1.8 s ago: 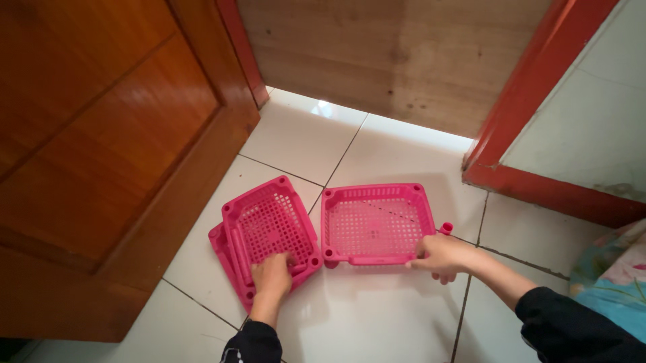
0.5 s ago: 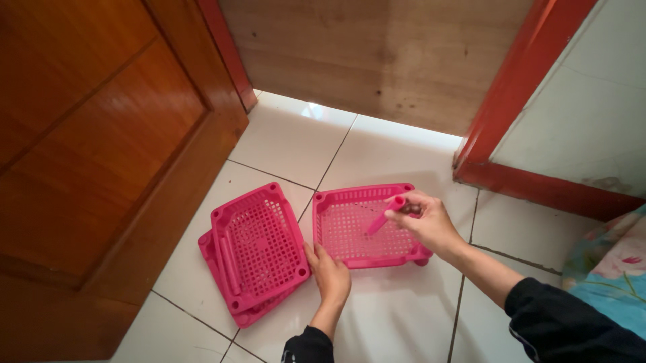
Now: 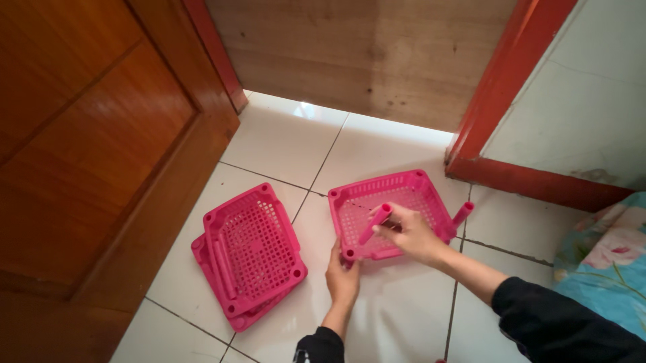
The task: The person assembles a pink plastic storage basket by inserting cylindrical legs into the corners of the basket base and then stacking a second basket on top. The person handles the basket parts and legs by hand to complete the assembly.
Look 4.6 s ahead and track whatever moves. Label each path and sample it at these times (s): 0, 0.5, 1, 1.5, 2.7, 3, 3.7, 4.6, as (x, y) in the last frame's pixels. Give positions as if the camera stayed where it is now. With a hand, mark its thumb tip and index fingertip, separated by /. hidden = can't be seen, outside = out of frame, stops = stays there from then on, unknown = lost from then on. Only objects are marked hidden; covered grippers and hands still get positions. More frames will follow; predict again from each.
pink basket base with feet: (390, 216) (403, 216) (402, 217) stops
pink cylindrical leg: (374, 224) (371, 241) (369, 243) (367, 246) (362, 247) (356, 246) (358, 243) (369, 249)
pink cylindrical leg: (225, 267) (225, 267) (225, 267) (225, 267) (225, 267) (225, 267) (242, 229) (375, 186)
left hand: (361, 256)/(339, 235) (371, 258)/(355, 236) (372, 260)/(355, 237) (371, 260)/(354, 238) (370, 264)/(355, 238) (289, 249)/(287, 237) (254, 240)/(243, 241) (374, 250)/(373, 243)
right hand: (376, 228)/(373, 217) (374, 243)/(377, 232) (372, 248)/(375, 237) (366, 249)/(373, 238) (363, 250)/(366, 235) (351, 253)/(347, 231) (348, 236)/(347, 223) (385, 179)/(386, 168)

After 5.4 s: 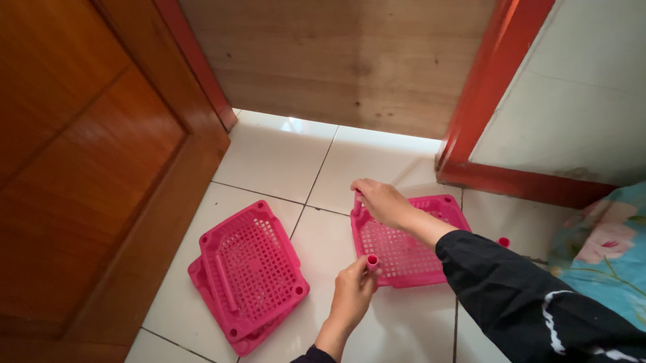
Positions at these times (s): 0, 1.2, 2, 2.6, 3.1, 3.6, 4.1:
pink basket base with feet: (410, 242) (406, 246) (405, 250) (383, 241) stops
pink cylindrical leg: (371, 267) (371, 270) (372, 271) (343, 268) (335, 277) stops
pink cylindrical leg: (358, 203) (358, 207) (359, 208) (320, 205) stops
pink cylindrical leg: (226, 281) (226, 281) (226, 281) (226, 281) (214, 278) (259, 243) (369, 186)
left hand: (377, 270)/(377, 263) (376, 271)/(374, 265) (377, 273)/(373, 266) (348, 269)/(342, 259) (233, 288)/(216, 278) (267, 247)/(254, 237) (365, 207)/(363, 191)
right hand: (359, 197)/(355, 187) (358, 191)/(355, 187) (352, 195)/(361, 192) (355, 217)/(356, 202) (364, 227)/(365, 214) (362, 209)/(361, 197) (377, 179)/(370, 165)

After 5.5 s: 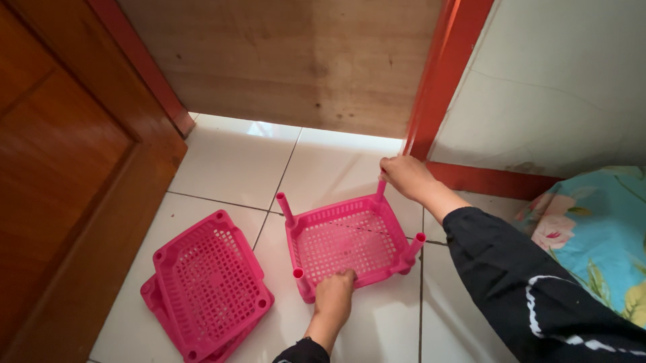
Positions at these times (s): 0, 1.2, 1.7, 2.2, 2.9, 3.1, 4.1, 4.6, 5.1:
pink basket base with feet: (346, 248) (340, 283) stops
pink perforated basket tray: (213, 283) (213, 283) (211, 288) (218, 277) (250, 196) (306, 195) (334, 178) (338, 196) (340, 213)
pink cylindrical leg: (383, 183) (375, 194) (369, 199) (369, 199) (369, 199) hidden hidden hidden hidden
left hand: (349, 284)/(351, 279) (330, 286)/(333, 276) (188, 327)/(157, 317) (169, 305)/(163, 305) (197, 236)/(199, 229) (240, 217)/(240, 207) (279, 248)/(279, 223) (274, 261)/(278, 238) (281, 275)/(284, 252)
right hand: (382, 177)/(389, 173) (367, 193)/(370, 163) (357, 189)/(361, 169) (367, 183)/(369, 167) (351, 163)/(341, 169) (346, 150)/(335, 162) (398, 184)/(401, 163) (424, 189)/(420, 193) (417, 211)/(415, 214)

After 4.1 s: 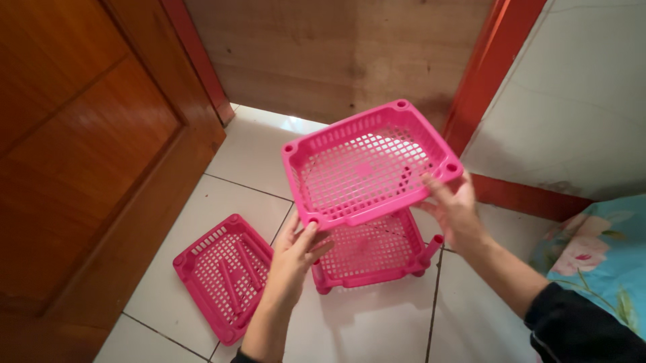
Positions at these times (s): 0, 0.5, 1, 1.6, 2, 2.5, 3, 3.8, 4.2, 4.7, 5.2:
pink perforated basket tray: (367, 167) (368, 186) (367, 204) (369, 208) (372, 206) (372, 201) (371, 200) (369, 199) (369, 198) (370, 197) (361, 194)
left hand: (312, 223)/(313, 202) (305, 236)/(310, 217) (310, 251)/(313, 232) (310, 250)/(312, 234) (309, 248)/(313, 238) (304, 240)/(323, 238) (303, 242)/(321, 237) (310, 238)/(327, 239) (311, 239)/(324, 233) (310, 234)/(325, 231) (290, 214)/(288, 223)
right hand: (429, 176)/(434, 158) (453, 186)/(449, 190) (444, 209)/(442, 211) (443, 217)/(442, 222) (447, 217)/(445, 222) (441, 216)/(436, 220) (442, 212)/(438, 219) (442, 210)/(427, 229) (440, 208)/(424, 234) (442, 210)/(427, 237) (422, 222)/(412, 248)

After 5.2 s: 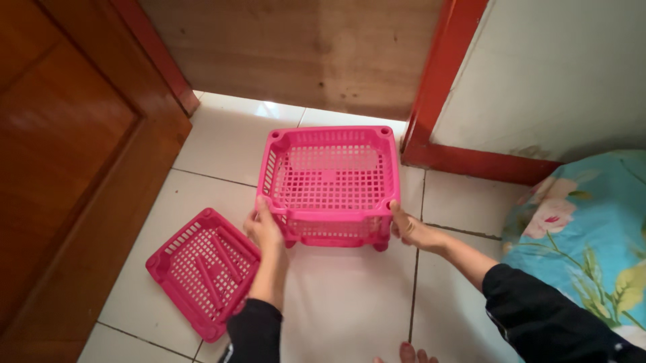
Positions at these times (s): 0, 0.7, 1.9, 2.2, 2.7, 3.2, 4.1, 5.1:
pink basket base with feet: (333, 231) (305, 210) (294, 210) (332, 221) (318, 220) (296, 222) (291, 221) (305, 226)
pink perforated basket tray: (329, 173) (315, 155) (317, 157) (320, 160) (312, 156) (309, 159) (313, 157) (311, 163)
left hand: (259, 200)/(260, 209) (332, 197)/(350, 198) (324, 205)/(327, 218) (313, 211)/(315, 228) (272, 200)/(266, 203) (346, 205)/(342, 184) (342, 203)/(346, 188) (336, 207)/(347, 203)
right hand: (392, 198)/(385, 225) (364, 191)/(379, 194) (338, 210)/(338, 196) (390, 152)/(388, 151) (367, 191)/(351, 199) (344, 219)/(341, 216) (350, 187)/(336, 200) (337, 200)/(334, 221)

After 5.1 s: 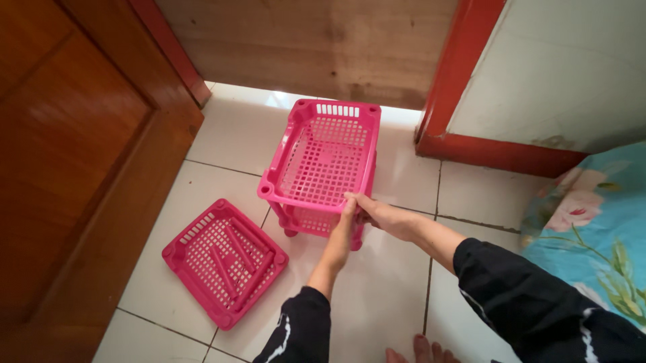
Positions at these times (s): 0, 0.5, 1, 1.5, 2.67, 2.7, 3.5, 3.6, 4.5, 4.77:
pink basket base with feet: (317, 221) (317, 215) (347, 209) (344, 214) (341, 214) (342, 213) (328, 246) (335, 256) (326, 222) (321, 235)
pink perforated basket tray: (323, 155) (330, 151) (324, 158) (324, 163) (332, 159) (334, 159) (351, 188) (349, 194) (330, 159) (334, 159)
left hand: (349, 201)/(361, 196) (350, 198)/(358, 190) (307, 207)/(319, 216) (281, 207)/(295, 212) (281, 201)/(291, 192) (282, 200)/(290, 192) (265, 179)/(249, 169) (273, 182)/(262, 169) (273, 191)/(266, 181) (253, 219)/(246, 209)
right hand: (350, 194)/(347, 216) (353, 190)/(350, 211) (397, 169)/(385, 189) (396, 143)/(378, 148) (413, 151)/(403, 161) (417, 149)/(410, 164) (400, 164)/(381, 144) (395, 153)/(395, 127) (387, 190)/(367, 189) (390, 190)/(375, 190)

